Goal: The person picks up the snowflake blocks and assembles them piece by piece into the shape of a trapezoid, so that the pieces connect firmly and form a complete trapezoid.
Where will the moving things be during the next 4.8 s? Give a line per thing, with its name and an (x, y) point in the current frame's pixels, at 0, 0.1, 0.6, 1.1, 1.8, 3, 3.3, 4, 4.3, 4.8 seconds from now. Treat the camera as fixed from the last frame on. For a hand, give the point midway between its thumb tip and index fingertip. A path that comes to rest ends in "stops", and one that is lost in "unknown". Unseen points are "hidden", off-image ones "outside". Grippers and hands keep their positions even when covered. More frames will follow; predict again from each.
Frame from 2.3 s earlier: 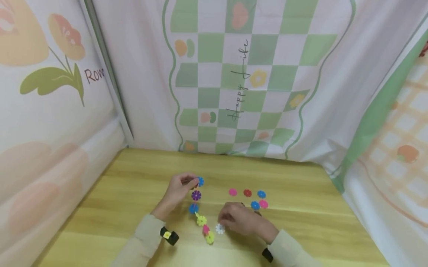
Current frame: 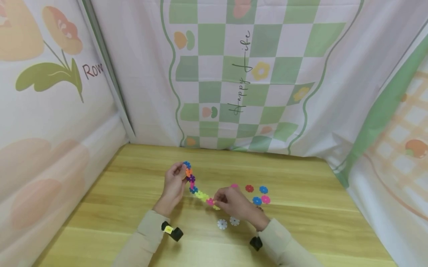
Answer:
multicolored snowflake block chain: (194, 190) (192, 191) (187, 202) (189, 205) (193, 207) (200, 204) stops
white snowflake block: (222, 224) (222, 224) (222, 224) (223, 225) (202, 187) (198, 183) (199, 183) stops
white snowflake block: (235, 221) (235, 221) (235, 221) (235, 221) (235, 221) (235, 221) (235, 221) (234, 220) (228, 210) (210, 189)
left hand: (195, 165) (195, 165) (198, 175) (201, 177) (202, 178) (205, 178) (207, 181) stops
right hand: (222, 204) (221, 205) (218, 216) (229, 226) (212, 186) (210, 182) (216, 186) (242, 222) (237, 208) (221, 189)

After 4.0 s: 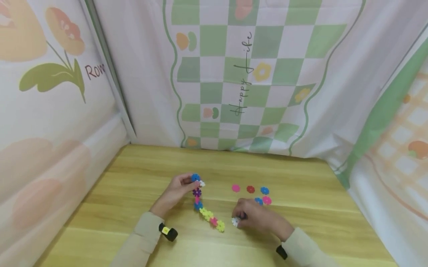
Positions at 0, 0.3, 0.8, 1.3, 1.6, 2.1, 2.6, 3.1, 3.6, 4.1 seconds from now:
multicolored snowflake block chain: (199, 205) (199, 207) (200, 208) (201, 208) (202, 208) (204, 213) (209, 216) stops
white snowflake block: (201, 183) (203, 184) (203, 184) (204, 185) (204, 185) (205, 189) (205, 192) stops
white snowflake block: (235, 221) (229, 211) (212, 190) (209, 188) (208, 188) (210, 192) (211, 194) stops
blue snowflake block: (241, 215) (241, 215) (241, 215) (241, 215) (241, 215) (241, 215) (241, 215) (243, 216) (234, 201) (223, 196)
left hand: (209, 182) (210, 183) (211, 183) (211, 183) (211, 183) (214, 187) (216, 192) (219, 192) stops
right hand: (243, 223) (238, 209) (222, 190) (221, 189) (219, 189) (222, 190) (243, 204) (249, 217) (243, 201) (234, 195)

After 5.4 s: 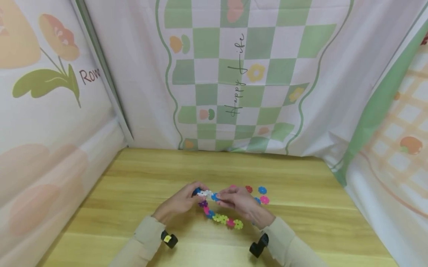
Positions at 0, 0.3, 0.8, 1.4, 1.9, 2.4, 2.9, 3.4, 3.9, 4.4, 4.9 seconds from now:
blue snowflake block: (256, 221) (256, 221) (256, 221) (256, 221) (256, 221) (256, 221) (255, 220) (249, 206) (231, 192) (225, 194) (224, 195)
left hand: (216, 195) (216, 194) (216, 195) (217, 197) (226, 198) stops
right hand: (227, 196) (226, 196) (227, 195) (226, 195) (227, 194) (252, 199) (262, 222) (257, 206) (239, 192) (234, 194) (233, 195)

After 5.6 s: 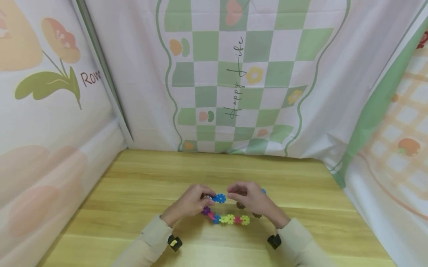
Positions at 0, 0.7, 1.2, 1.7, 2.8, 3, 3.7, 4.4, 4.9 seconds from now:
brown snowflake block: (240, 205) (240, 206) (235, 198) (233, 199) (230, 198) (229, 198) (224, 194) stops
left hand: (225, 201) (226, 200) (227, 200) (230, 202) (243, 201) (241, 202) (234, 196) stops
right hand: (235, 195) (248, 206) (245, 196) (244, 197) (242, 194) (247, 187) (241, 192) (242, 190) (239, 194)

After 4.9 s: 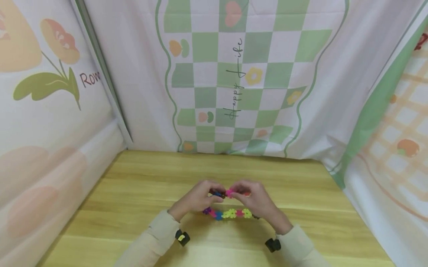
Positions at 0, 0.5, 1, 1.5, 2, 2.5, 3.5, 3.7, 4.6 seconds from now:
multicolored snowflake block chain: (219, 215) (219, 226) (221, 228) (222, 229) (222, 230) (217, 232) stops
blue snowflake block: (217, 194) (216, 199) (215, 204) stops
red snowflake block: hidden hidden (246, 192) (245, 192) (239, 189) (236, 194) stops
right hand: (238, 194) (239, 190) (256, 189) (254, 191) (247, 190) (247, 194) (242, 196) (243, 197) (261, 200)

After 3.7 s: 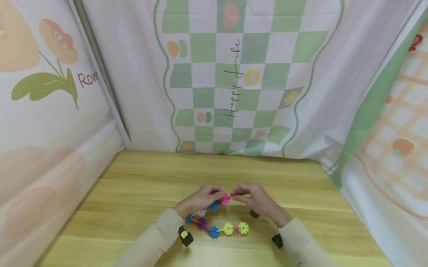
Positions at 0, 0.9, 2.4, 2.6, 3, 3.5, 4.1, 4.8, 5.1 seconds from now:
multicolored snowflake block chain: (213, 232) (214, 232) (213, 231) (214, 233) (212, 237) (209, 243) (222, 236) (238, 226) (238, 226)
white snowflake block: hidden hidden hidden hidden (186, 233) (182, 251) (196, 242) (218, 241) (219, 242)
white snowflake block: (201, 213) (201, 213) hidden (199, 216) (190, 225) (185, 241) (198, 232) (217, 231) (218, 231)
blue snowflake block: (213, 205) (213, 206) hidden (210, 208) (199, 214) (190, 226) (202, 217) (215, 216) (216, 216)
brown snowflake block: hidden hidden hidden hidden hidden (193, 218) (203, 210) (214, 208) (215, 208)
pink snowflake block: (225, 199) (227, 200) (226, 200) (223, 200) (206, 201) (194, 212) (203, 203) (213, 201) (214, 201)
red snowflake block: (232, 196) (231, 195) (230, 195) (227, 195) (213, 200) (197, 205) (205, 197) (212, 194) (213, 194)
blue snowflake block: hidden (251, 200) (237, 192) (232, 191) (213, 191) (200, 198) (207, 191) (213, 188) (213, 187)
brown snowflake block: (254, 214) (254, 214) (254, 214) (254, 214) (255, 213) (255, 215) (239, 197) (219, 192) (219, 191)
left hand: (235, 196) (240, 195) (241, 195) (237, 194) (221, 193) (208, 199) (215, 190) (220, 188) (221, 188)
right hand: (241, 196) (259, 199) (247, 188) (257, 188) (264, 213) (264, 217) (250, 198) (229, 193) (227, 193)

